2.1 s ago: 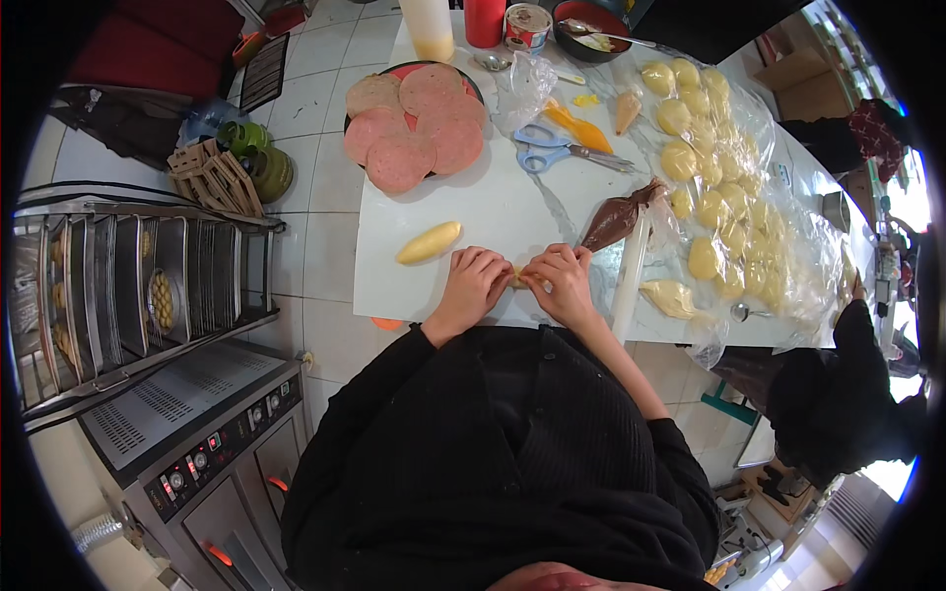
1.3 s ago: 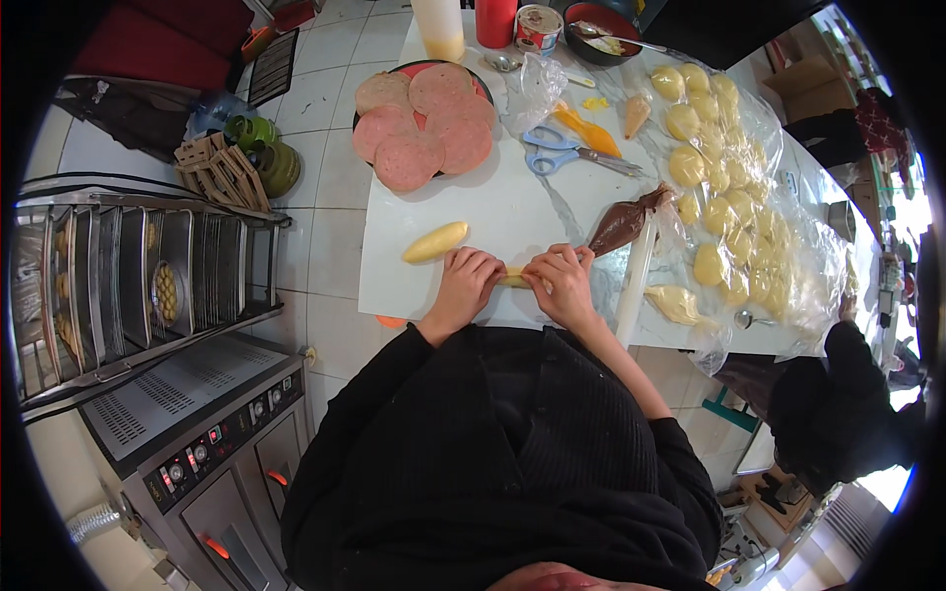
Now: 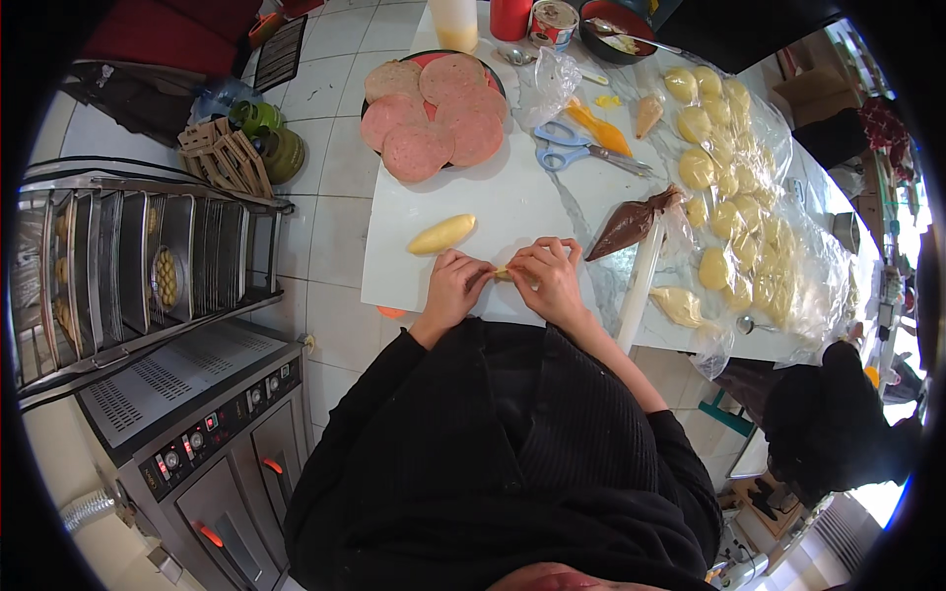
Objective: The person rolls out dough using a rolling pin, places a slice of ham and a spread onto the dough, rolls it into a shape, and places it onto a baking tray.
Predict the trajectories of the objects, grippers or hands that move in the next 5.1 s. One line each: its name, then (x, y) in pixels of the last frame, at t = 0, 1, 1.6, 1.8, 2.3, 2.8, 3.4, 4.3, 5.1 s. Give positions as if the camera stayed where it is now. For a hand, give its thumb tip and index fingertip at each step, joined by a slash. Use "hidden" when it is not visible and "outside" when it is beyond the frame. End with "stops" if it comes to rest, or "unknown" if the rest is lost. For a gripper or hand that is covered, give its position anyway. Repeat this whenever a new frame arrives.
oblong yellow dough roll: (503, 273) (518, 271) (528, 272) (534, 273) (537, 274) (539, 276) (536, 276) (527, 275) (515, 270)
left hand: (492, 274)/(490, 267) (506, 275)/(506, 263) (521, 276)/(522, 264) (527, 281)/(529, 268) (532, 282)/(532, 273) (529, 281)/(531, 271) (528, 281)/(530, 269) (517, 278)/(517, 268) (506, 273)/(505, 264)
right hand: (513, 273)/(514, 266) (533, 274)/(534, 268) (549, 278)/(549, 271) (548, 281)/(549, 272) (558, 281)/(560, 275) (562, 282)/(562, 275) (566, 284)/(567, 275) (538, 279)/(539, 272) (529, 275)/(530, 269)

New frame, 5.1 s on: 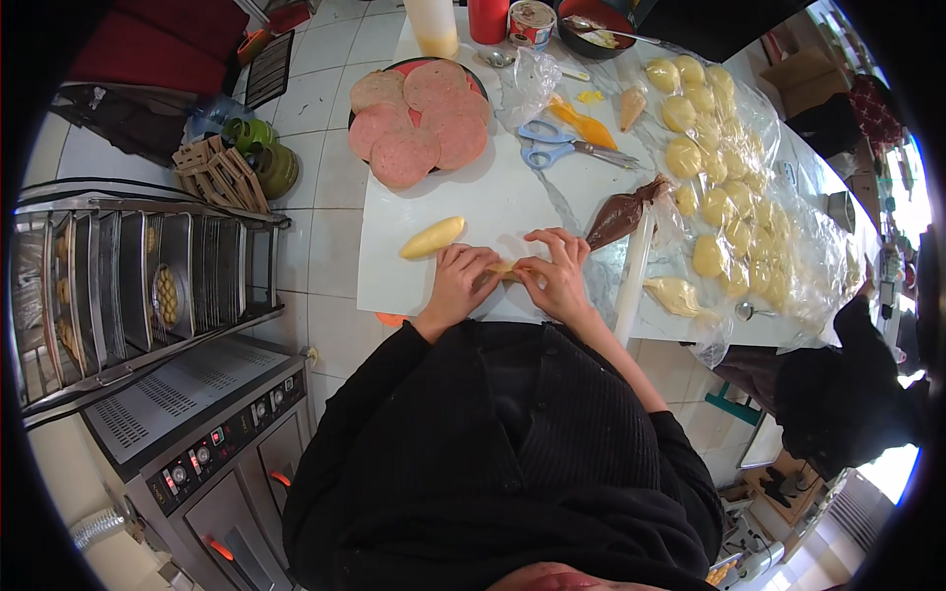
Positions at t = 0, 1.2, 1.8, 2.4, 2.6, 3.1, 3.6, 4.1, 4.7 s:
left hand: (498, 274)/(497, 265) (492, 276)/(491, 268) (494, 284)/(498, 264) (502, 276)/(505, 255) (502, 261)/(503, 259) (490, 274)/(483, 252) (502, 287)/(508, 258) (513, 289)/(523, 260) (497, 285)/(498, 257)
right hand: (521, 275)/(522, 268) (549, 275)/(551, 268) (547, 286)/(543, 263) (541, 276)/(538, 256) (539, 267)/(536, 256) (548, 275)/(549, 264) (550, 273)/(545, 260) (553, 273)/(545, 258) (556, 278)/(550, 258)

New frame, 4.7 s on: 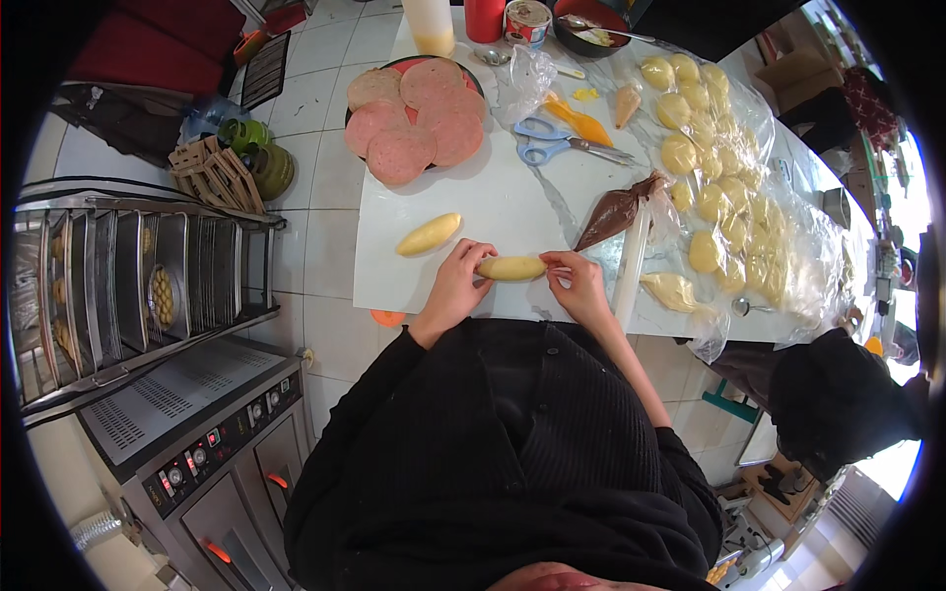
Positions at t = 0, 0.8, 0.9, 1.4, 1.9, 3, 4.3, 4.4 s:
oblong yellow dough roll: (511, 267) (516, 272) (520, 272) (572, 297) (580, 363) (514, 309) (489, 324) (489, 324)
oblong yellow dough roll: (429, 233) (429, 233) (429, 233) (429, 233) (429, 233) (429, 233) (453, 192) (452, 192)
metal baking tray: hidden hidden hidden (495, 300) (491, 292) (499, 340) (500, 331) (499, 331)
left hand: (493, 282)/(494, 254) (408, 304)/(408, 293) (405, 312)/(403, 302) (446, 316)/(443, 310) (477, 318)/(468, 309) (484, 440)/(477, 432) stops
right hand: (552, 274)/(545, 255) (521, 283)/(507, 259) (525, 282)/(512, 260) (569, 307)/(561, 282) (574, 368)/(570, 351) (501, 319)/(508, 298) (467, 202)/(439, 180) (465, 203)/(439, 183)

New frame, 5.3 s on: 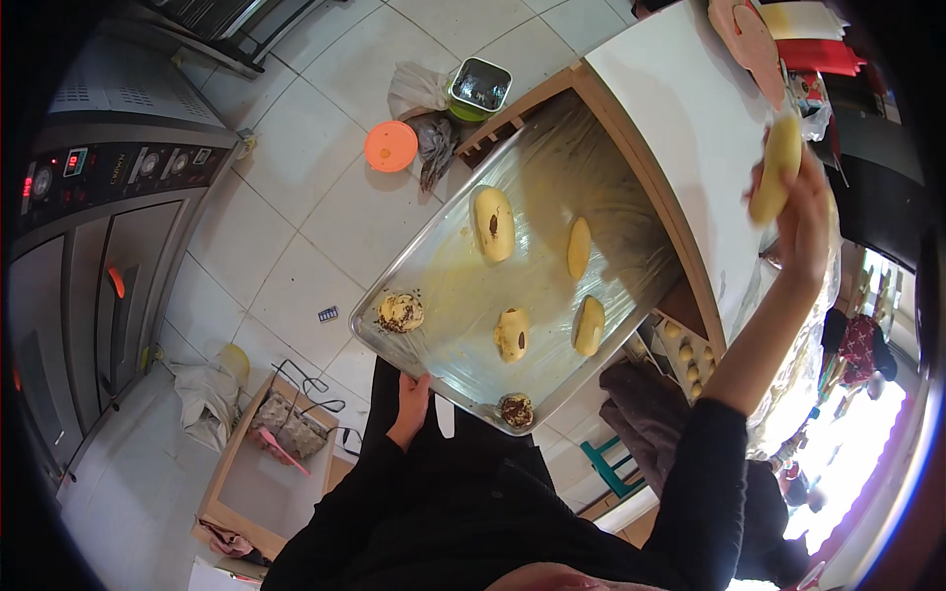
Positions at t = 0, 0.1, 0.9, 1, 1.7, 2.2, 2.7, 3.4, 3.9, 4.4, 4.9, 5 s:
oblong yellow dough roll: (776, 168) (709, 239) (562, 155) (563, 156) (567, 160) (577, 152) (580, 152) (576, 153) hidden hidden hidden hidden
metal baking tray: (526, 264) (525, 263) (527, 264) (528, 265) (529, 267) (530, 267) (542, 276) (541, 274) (527, 255) (550, 248) hidden hidden
white rolling pin: (752, 320) (752, 320) (752, 320) (752, 320) (752, 320) (752, 320) (752, 320) (752, 320) (752, 320) (752, 320) (749, 303) (738, 298)
left hand: (425, 373)/(418, 355) (425, 372)/(417, 354) (428, 375)/(422, 358) (429, 375)/(422, 357) (428, 377)/(421, 358) (431, 378)/(425, 360) (437, 379)/(433, 360) (437, 377)/(432, 358) (463, 311)/(467, 294) (540, 272)/(509, 277) (692, 329)/(714, 286) (680, 321)/(702, 279)
right hand: (764, 171)/(746, 131) (718, 224)/(675, 187) (552, 167)/(573, 141) (554, 166)/(575, 139) (554, 164)/(575, 131) (566, 150)/(586, 132) (567, 178)/(588, 136) (585, 191)/(618, 154) (525, 429)/(553, 406) (746, 441)/(764, 433) (808, 407)/(810, 413) (784, 434)/(779, 441)

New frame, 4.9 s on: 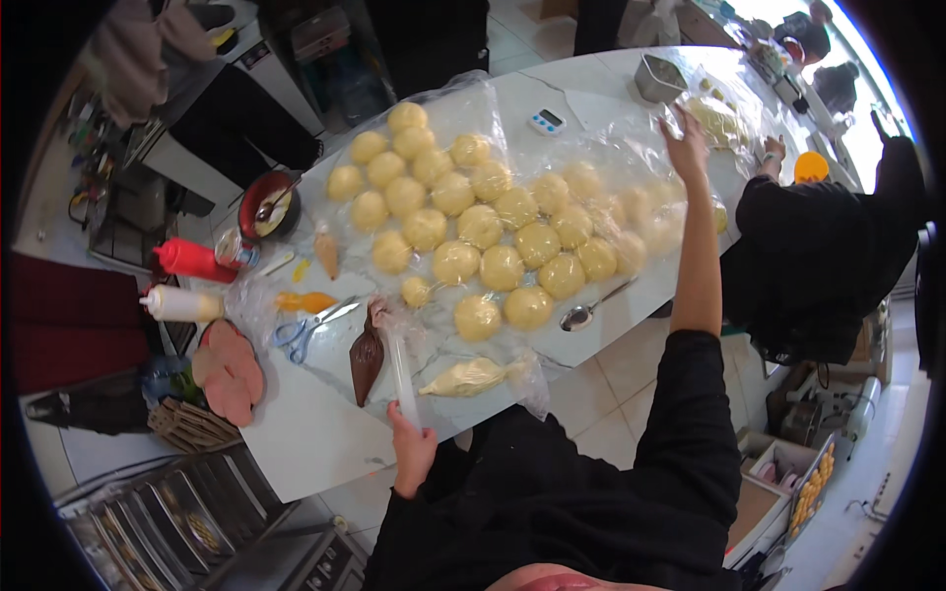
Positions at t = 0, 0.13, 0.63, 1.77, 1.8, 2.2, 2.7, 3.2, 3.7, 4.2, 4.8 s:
white rolling pin: (404, 384) (399, 396) (398, 387) (392, 368) (392, 370) (367, 386) (362, 385) (352, 390) (329, 401) (321, 400) (272, 420)
clear plastic sheet: (628, 185) (628, 185) (613, 201) (636, 185) (636, 185) (643, 176) (649, 176) (640, 165) stops
round yellow dough piece: hidden hidden hidden hidden hidden hidden hidden (672, 234) (667, 242) (677, 267) (683, 310)
left hand: (428, 426)/(400, 399) (414, 440)/(390, 414) (408, 427)/(390, 405) (409, 412)/(393, 391) (410, 413)/(395, 391) (399, 423)/(378, 403) (399, 420)/(378, 403) (392, 421)/(372, 405) (377, 428)/(352, 409) (370, 428)/(346, 412) (328, 444)/(300, 428)
right hand: (665, 127)/(682, 113) (702, 175)/(720, 171) (645, 158)/(648, 146) (664, 276)/(672, 276) (663, 268)/(672, 269) (667, 246)/(667, 244) (662, 244)/(664, 240) (652, 223)/(670, 225) (661, 231)/(671, 227) (679, 272)/(687, 262) (689, 331)/(699, 296)

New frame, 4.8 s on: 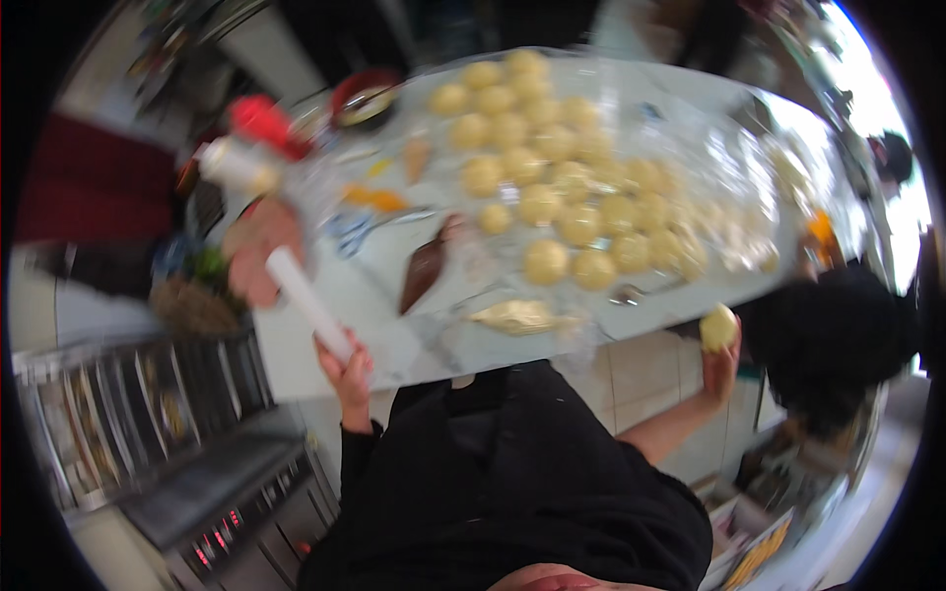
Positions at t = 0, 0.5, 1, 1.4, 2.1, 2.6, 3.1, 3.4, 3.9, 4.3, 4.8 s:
white rolling pin: (310, 306) (213, 378) (236, 361) (265, 335) (309, 312) (308, 309) (318, 336) (332, 374) (274, 382) (243, 386) (252, 361)
round yellow dough piece: (718, 328) (359, 337) (326, 340) (314, 350) (315, 332) (321, 333) (316, 333) (322, 339) (322, 346) (302, 355) (317, 318)
left hand: (358, 348)/(333, 324) (247, 397)/(229, 385) (254, 394)/(243, 377) (268, 374)/(256, 352) (279, 297)/(257, 276) (275, 310)/(278, 315) (294, 326)/(281, 312) (323, 384)/(312, 369) (266, 408)/(252, 403) (246, 413)/(233, 411) (251, 389)/(237, 387)
right hand: (720, 348)/(735, 321) (366, 359)/(356, 304) (332, 356)/(319, 316) (328, 365)/(297, 335) (321, 279)/(324, 244) (331, 285)/(347, 290) (328, 312)/(334, 277) (354, 369)/(348, 338) (317, 327)/(315, 321) (300, 335)/(299, 330) (341, 361)/(321, 340)

